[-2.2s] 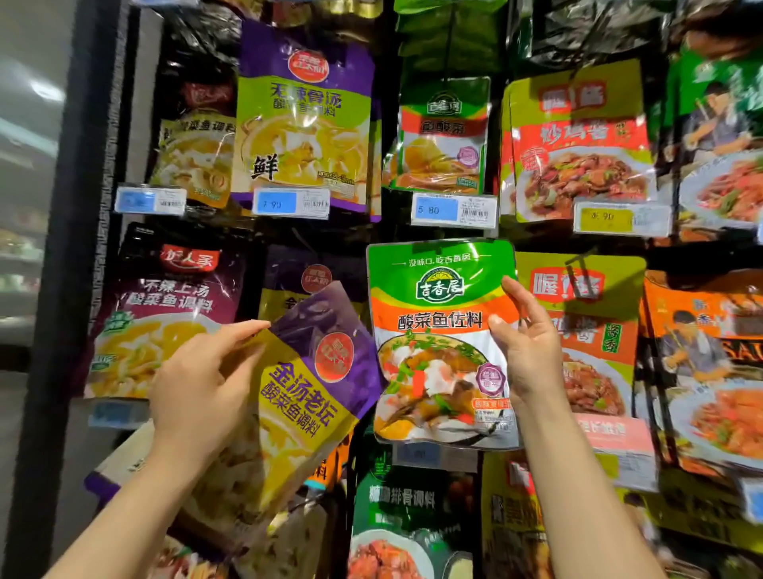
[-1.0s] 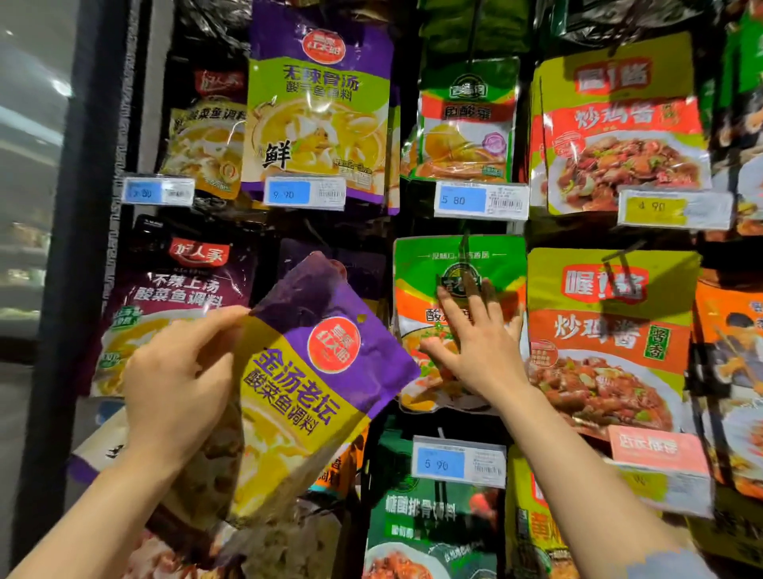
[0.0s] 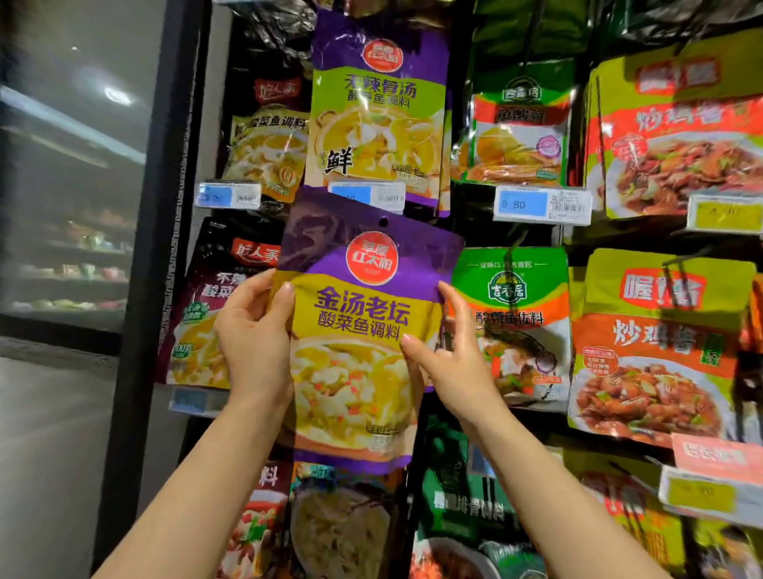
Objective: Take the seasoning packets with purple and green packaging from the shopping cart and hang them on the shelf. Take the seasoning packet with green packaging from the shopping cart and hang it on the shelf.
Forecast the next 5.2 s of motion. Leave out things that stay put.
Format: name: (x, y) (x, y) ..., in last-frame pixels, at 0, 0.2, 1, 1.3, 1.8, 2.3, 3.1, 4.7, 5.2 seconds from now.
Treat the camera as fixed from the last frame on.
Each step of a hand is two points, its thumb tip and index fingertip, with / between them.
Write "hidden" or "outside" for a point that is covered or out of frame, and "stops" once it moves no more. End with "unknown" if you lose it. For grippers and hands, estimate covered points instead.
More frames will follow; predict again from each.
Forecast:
purple and yellow seasoning packet: (355, 332) (352, 361) (358, 327) (359, 331) (358, 323) (361, 330) (372, 326) hidden hidden
left hand: (288, 287)/(281, 272) (284, 311)/(261, 281) (301, 278)/(295, 246) (307, 282)/(305, 255) (298, 262)/(297, 232) (305, 255)/(307, 232) (366, 356)/(350, 307) unknown
right hand: (397, 340)/(429, 284) (382, 346)/(414, 287) (395, 307)/(419, 257) (389, 308)/(416, 260) (392, 301)/(417, 250) (396, 306)/(421, 260) (399, 336)/(430, 284) unknown

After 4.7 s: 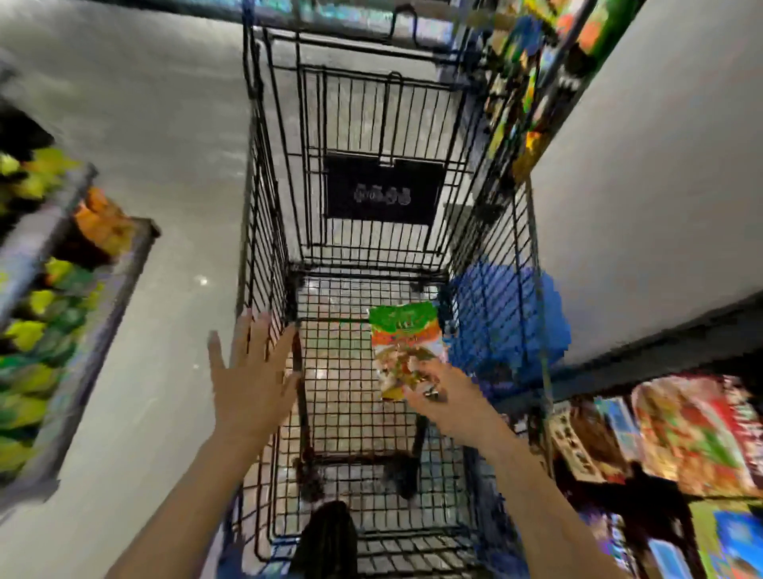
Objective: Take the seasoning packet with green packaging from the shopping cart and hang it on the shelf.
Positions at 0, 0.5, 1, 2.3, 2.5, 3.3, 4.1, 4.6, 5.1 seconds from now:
green and orange seasoning packet: (408, 350) (388, 368) (376, 379) (350, 391) (348, 390) hidden hidden hidden hidden
left hand: (294, 380)/(285, 332) (297, 372)/(279, 329) (295, 377)/(280, 329) (300, 374)/(295, 334) (310, 386)/(307, 340) unknown

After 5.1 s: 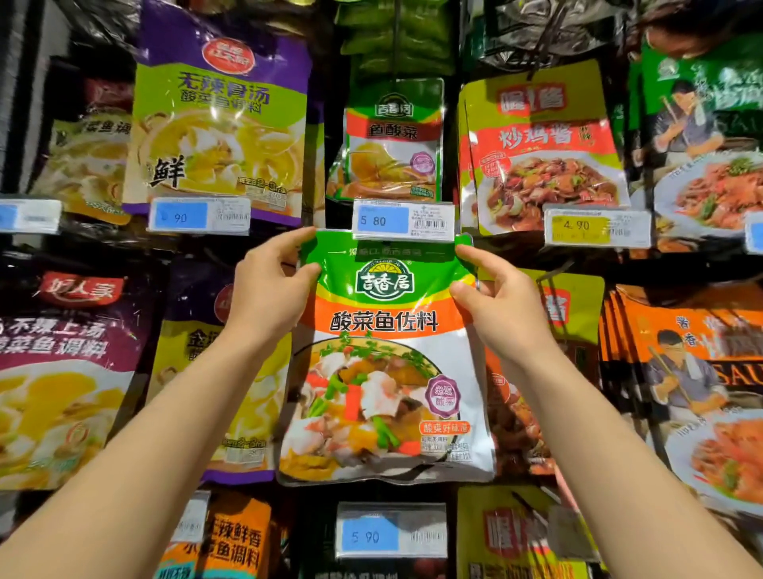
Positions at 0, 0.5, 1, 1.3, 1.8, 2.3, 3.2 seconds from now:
green and orange seasoning packet: (386, 356) (386, 370) (386, 367) (408, 362) (403, 363) (396, 362) (390, 351)
left hand: (319, 260)/(314, 222) (319, 281)/(313, 241) (317, 281)/(314, 241) (334, 267)/(326, 229) (325, 273)/(315, 235) (326, 298)/(324, 254) (385, 425)/(390, 343)
right hand: (454, 286)/(453, 246) (445, 307)/(442, 266) (442, 306)/(439, 269) (463, 292)/(458, 258) (456, 290)/(447, 254) (455, 308)/(449, 267) (399, 386)/(409, 332)

